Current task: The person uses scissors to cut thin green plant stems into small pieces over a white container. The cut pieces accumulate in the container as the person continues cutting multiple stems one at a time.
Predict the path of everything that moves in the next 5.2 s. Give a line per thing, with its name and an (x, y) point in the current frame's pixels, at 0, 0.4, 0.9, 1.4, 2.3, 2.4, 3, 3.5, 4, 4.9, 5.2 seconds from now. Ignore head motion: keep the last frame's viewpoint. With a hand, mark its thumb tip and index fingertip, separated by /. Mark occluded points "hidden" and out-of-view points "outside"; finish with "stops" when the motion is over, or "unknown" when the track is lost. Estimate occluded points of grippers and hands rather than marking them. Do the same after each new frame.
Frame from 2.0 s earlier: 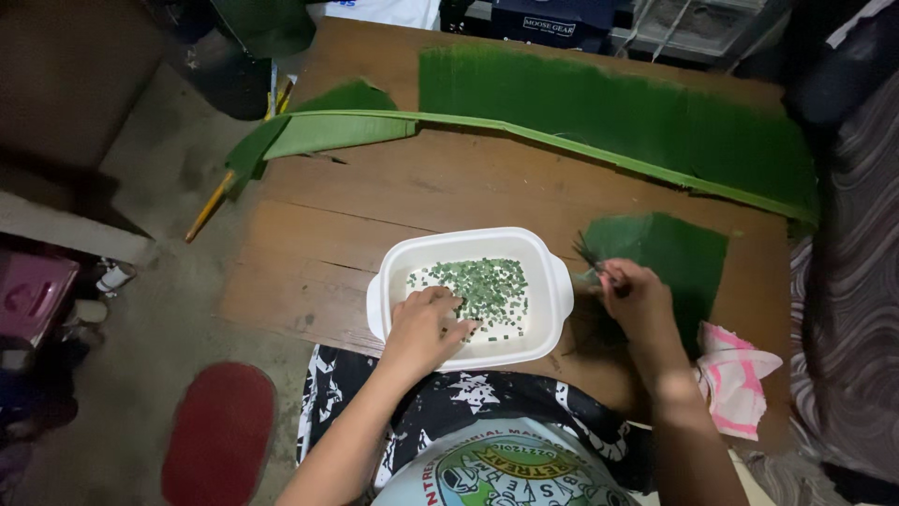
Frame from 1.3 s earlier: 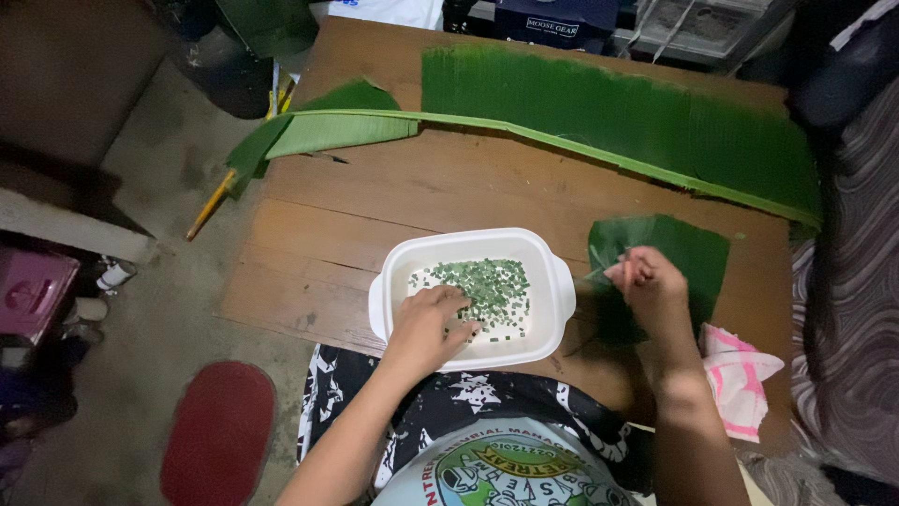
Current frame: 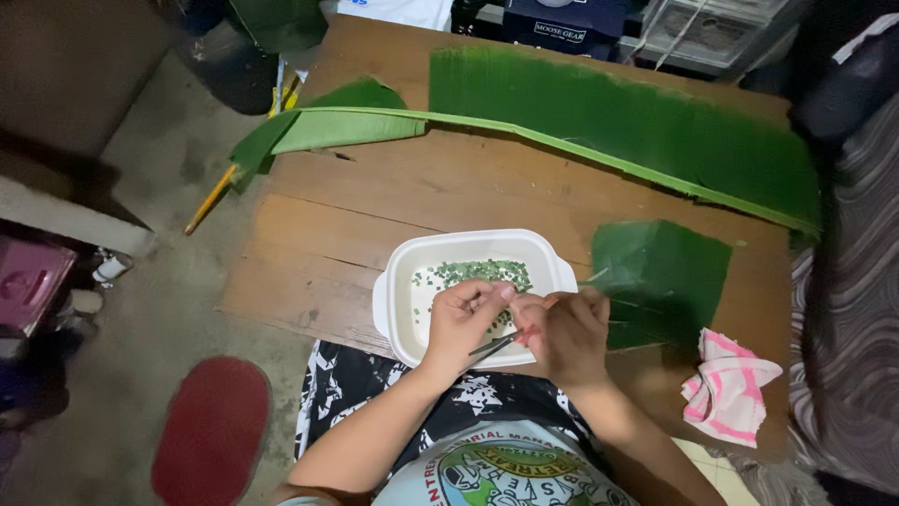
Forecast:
orange-handled scissors: (508, 339) (510, 336) (501, 341) (541, 298) (594, 277) (606, 272) (576, 281) (555, 289) (563, 285) (525, 338) (524, 335)
thin green leaf strip: (511, 294) (513, 293) (508, 294) (506, 291) (484, 280) (483, 277) (460, 312) (463, 327) (457, 320) (425, 302) (426, 304)
left hand: (505, 295)/(510, 295) (505, 298)/(513, 292) (501, 292)/(502, 293) (496, 291)/(501, 299) (433, 266)/(440, 268) (428, 267)/(434, 267) (506, 327)/(512, 306) (489, 334)/(489, 332) (473, 333)/(478, 329) (460, 304)/(464, 303) (463, 303)/(465, 303)
right hand: (517, 326)/(518, 301) (513, 317)/(526, 311) (518, 322)/(520, 310) (509, 311)/(524, 291) (552, 301)/(562, 292) (560, 291)/(570, 286) (531, 313)/(543, 305) (524, 323)/(533, 309) (527, 318)/(536, 302) (527, 367)/(511, 352) (529, 367)/(510, 350)

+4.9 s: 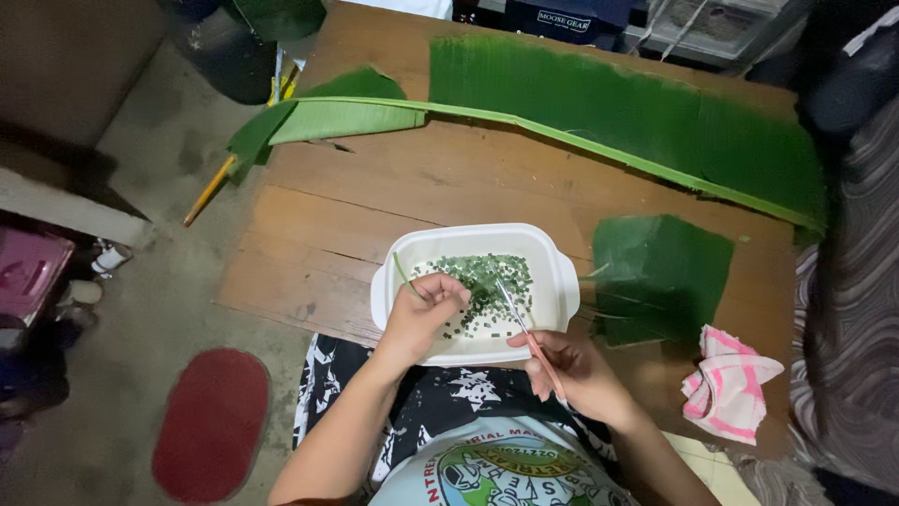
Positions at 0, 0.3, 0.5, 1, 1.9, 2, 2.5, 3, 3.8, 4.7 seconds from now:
right hand: (528, 364)/(512, 349) (531, 364)/(511, 347) (534, 363)/(515, 346) (535, 370)/(519, 359) (538, 358)/(521, 357) (534, 365)/(523, 361) stops

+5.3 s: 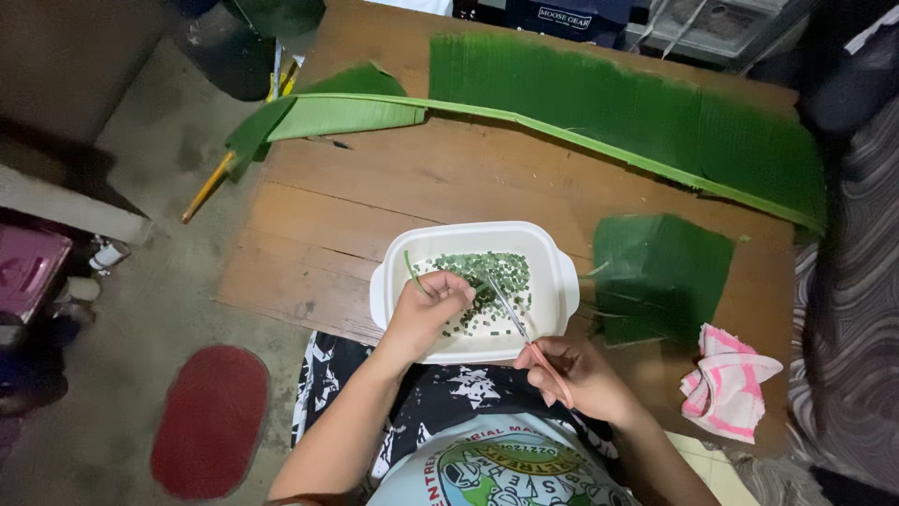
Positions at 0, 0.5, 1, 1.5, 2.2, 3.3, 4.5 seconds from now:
orange-handled scissors: (527, 337) (523, 343) (520, 343) (524, 317) (513, 316) (524, 336) (523, 341)
thin green leaf strip: (421, 288) (423, 288) (423, 288) (431, 300) (445, 325) (429, 301) (434, 304)
left hand: (470, 295)/(469, 297) (469, 296)/(471, 297) (471, 297)/(471, 299) (477, 322)/(476, 322) (474, 348)/(469, 350) (449, 310)/(447, 311) (458, 313)/(449, 318)
right hand: (527, 375)/(523, 368) (523, 375)/(517, 370) (521, 379)/(518, 372) (513, 353)/(511, 343) (496, 344)/(502, 329) (526, 372)/(516, 358) (522, 374)/(515, 364)

